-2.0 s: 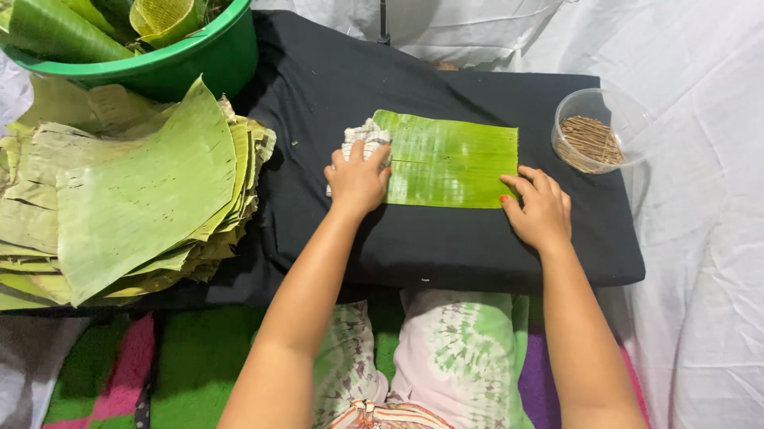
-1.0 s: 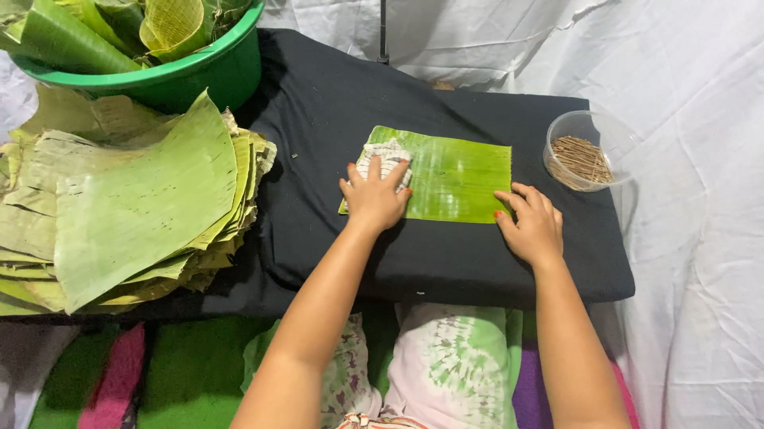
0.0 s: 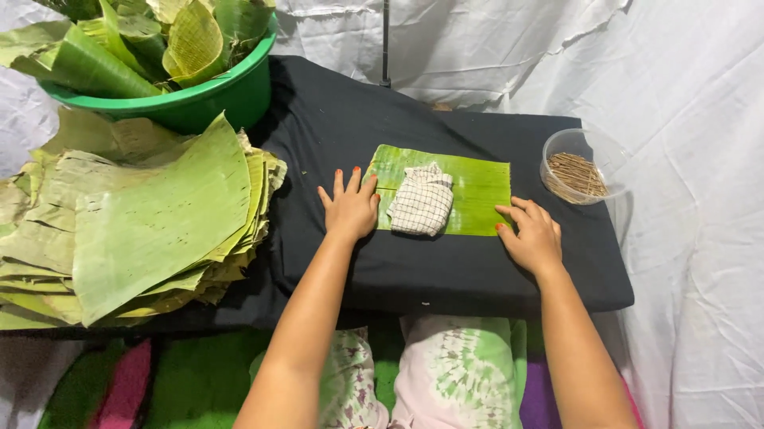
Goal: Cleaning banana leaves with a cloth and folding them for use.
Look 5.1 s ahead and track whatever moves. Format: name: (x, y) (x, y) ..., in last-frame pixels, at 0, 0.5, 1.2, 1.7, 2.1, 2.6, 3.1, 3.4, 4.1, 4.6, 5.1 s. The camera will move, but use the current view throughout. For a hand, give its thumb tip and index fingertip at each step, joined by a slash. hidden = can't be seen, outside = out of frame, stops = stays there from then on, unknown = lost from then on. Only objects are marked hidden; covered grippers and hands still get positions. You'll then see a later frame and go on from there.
white checkered cloth: (421, 201) (421, 188) (489, 201) (421, 168) (448, 167) (481, 162) (422, 181) (486, 193) (401, 188) (464, 189) (466, 177)
right hand: (502, 227)/(498, 209) (391, 205)/(410, 174) (475, 217)/(475, 200) (408, 192)/(404, 172) (433, 186)/(439, 166) (474, 174)/(474, 161) (408, 205)/(414, 183) (472, 215)/(477, 195) (400, 209)/(399, 187) (451, 217)/(460, 191) (472, 200)/(466, 179)

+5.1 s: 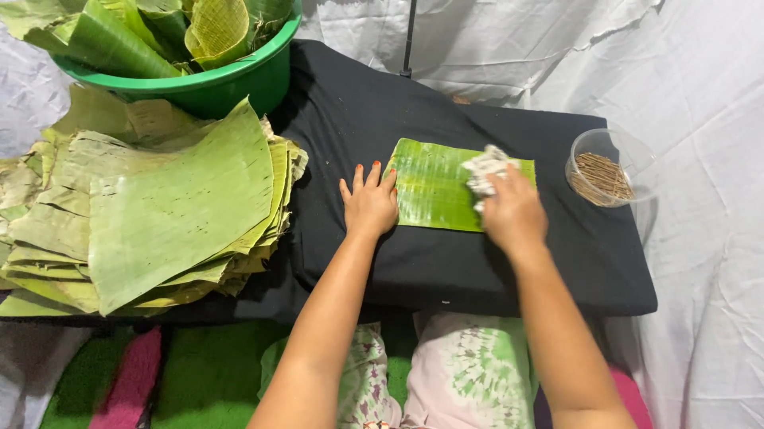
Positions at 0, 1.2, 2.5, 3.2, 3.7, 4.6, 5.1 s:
white checkered cloth: (491, 175) (432, 180) (576, 220) (595, 235) stops
rectangular split banana leaf: (461, 187) (461, 187) (461, 187) (464, 189) (464, 190) (460, 196) (467, 204)
left hand: (391, 190)/(392, 174) (393, 194)/(394, 176) (394, 194)/(391, 167) (387, 231)/(387, 203) (379, 219)/(389, 209) (372, 219)/(381, 212) (359, 194)/(371, 190)
right hand: (496, 198)/(491, 177) (444, 203)/(434, 181) (573, 242)/(561, 222) (535, 240)/(537, 220) (534, 239)/(538, 219) (544, 233)/(537, 229) (574, 210)/(571, 209)

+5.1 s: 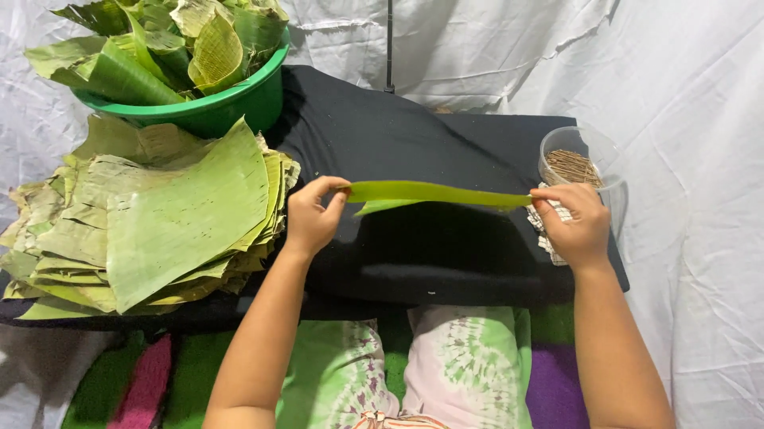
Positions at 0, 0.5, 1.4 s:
left hand: (343, 192)/(353, 187) (338, 151)/(342, 146) (363, 159)/(363, 146)
right hand: (535, 197)/(531, 196) (522, 170)/(520, 163) (507, 164)/(505, 162)

